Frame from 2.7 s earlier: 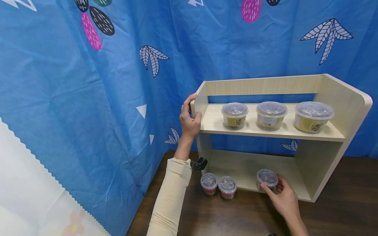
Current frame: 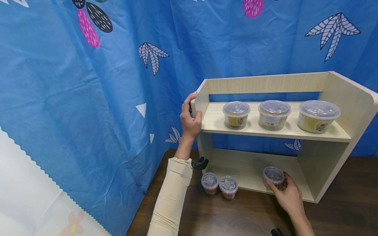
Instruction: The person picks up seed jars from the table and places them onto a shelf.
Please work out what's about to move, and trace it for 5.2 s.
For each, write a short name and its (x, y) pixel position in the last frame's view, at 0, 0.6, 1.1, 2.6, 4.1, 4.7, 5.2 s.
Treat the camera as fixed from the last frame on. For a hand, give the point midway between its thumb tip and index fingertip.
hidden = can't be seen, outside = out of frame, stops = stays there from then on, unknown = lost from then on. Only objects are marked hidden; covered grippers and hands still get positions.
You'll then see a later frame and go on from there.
right hand: (279, 178) (282, 175) (278, 172) (249, 176) (236, 182) (231, 186) (231, 186)

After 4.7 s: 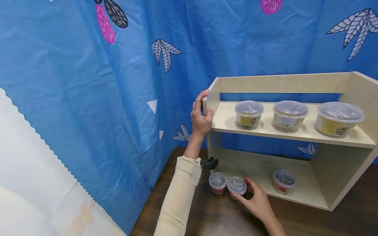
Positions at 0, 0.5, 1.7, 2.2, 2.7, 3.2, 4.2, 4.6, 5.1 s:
small clear seed jar with red label: (236, 187) (237, 188) (237, 188) (237, 187) (239, 186) (242, 184) (249, 181) (253, 180) (255, 179)
right hand: (240, 187) (239, 187) (239, 190) (240, 189) (242, 188) (245, 187) (252, 184) (256, 183) (258, 182)

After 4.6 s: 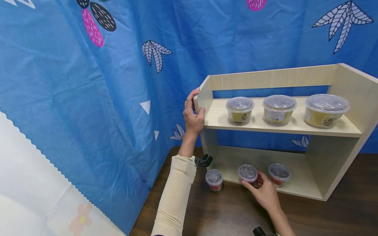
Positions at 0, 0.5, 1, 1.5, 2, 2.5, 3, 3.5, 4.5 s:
right hand: (251, 178) (253, 177) (255, 175) (256, 175) (257, 174) (258, 173) (257, 171) (255, 170) (252, 168)

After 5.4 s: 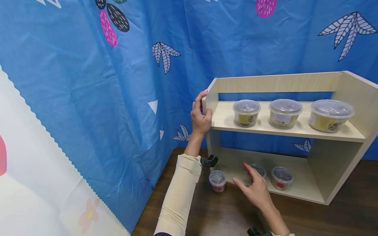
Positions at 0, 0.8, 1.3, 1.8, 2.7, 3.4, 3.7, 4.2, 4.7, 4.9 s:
right hand: (240, 173) (229, 178) (226, 179) (224, 180) (221, 181) (219, 182) (220, 181) (222, 180) (224, 179) (225, 178)

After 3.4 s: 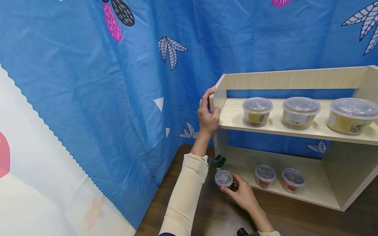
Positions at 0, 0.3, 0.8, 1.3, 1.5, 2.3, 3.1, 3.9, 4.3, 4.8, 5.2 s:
small clear seed jar with red label: (224, 180) (224, 180) (226, 179) (228, 177) (229, 176) (232, 173) (235, 169) stops
right hand: (226, 182) (227, 182) (229, 181) (231, 180) (232, 179) (236, 174) (239, 171) (237, 171) (238, 170) stops

